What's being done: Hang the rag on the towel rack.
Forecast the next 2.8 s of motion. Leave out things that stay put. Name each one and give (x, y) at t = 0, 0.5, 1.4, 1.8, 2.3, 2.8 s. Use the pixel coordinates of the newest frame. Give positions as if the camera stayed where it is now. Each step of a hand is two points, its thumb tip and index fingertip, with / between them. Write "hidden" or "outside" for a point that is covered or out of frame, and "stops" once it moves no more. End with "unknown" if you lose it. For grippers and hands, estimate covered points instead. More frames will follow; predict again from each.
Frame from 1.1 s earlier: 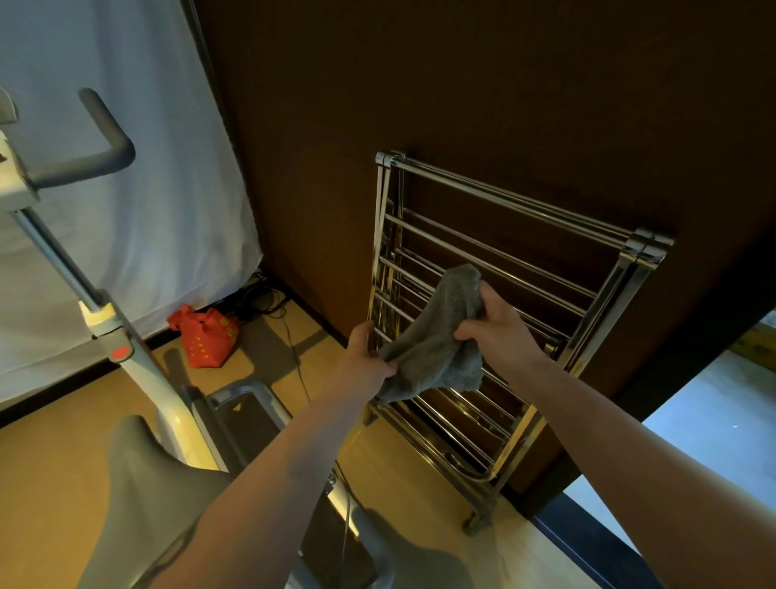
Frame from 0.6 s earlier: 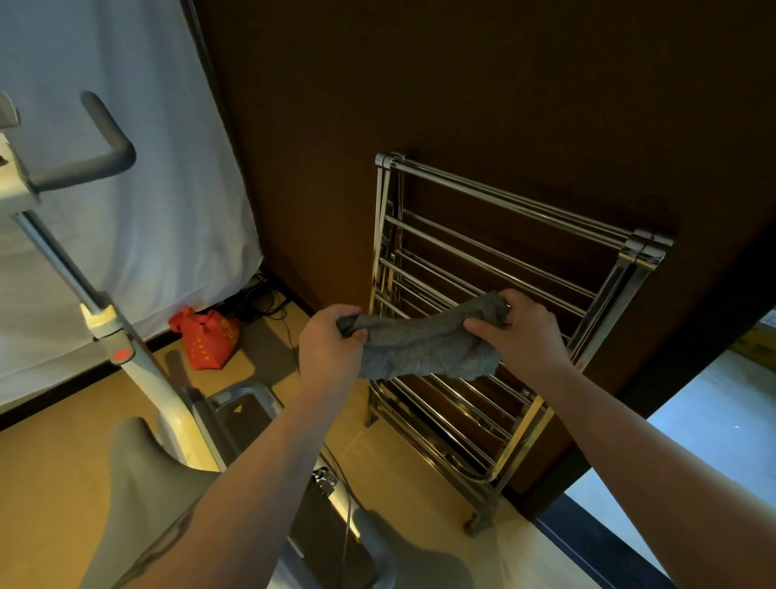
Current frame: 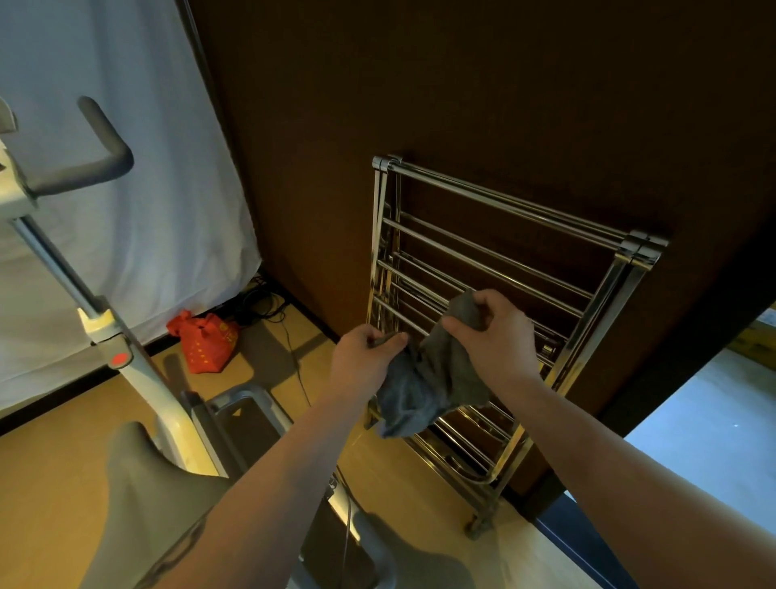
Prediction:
gray rag: (427, 374) (420, 362) (483, 336) (546, 308) (600, 219) (593, 230)
left hand: (409, 329)/(389, 347) (421, 304)/(423, 317) (467, 310)/(495, 298) (523, 276)/(549, 253) (582, 183)/(583, 157) (586, 207)/(592, 198)
right hand: (446, 319)/(463, 298) (415, 359)/(404, 325) (504, 316)/(505, 311) (580, 278)/(591, 276) (634, 197)/(633, 192) (608, 201)/(608, 196)

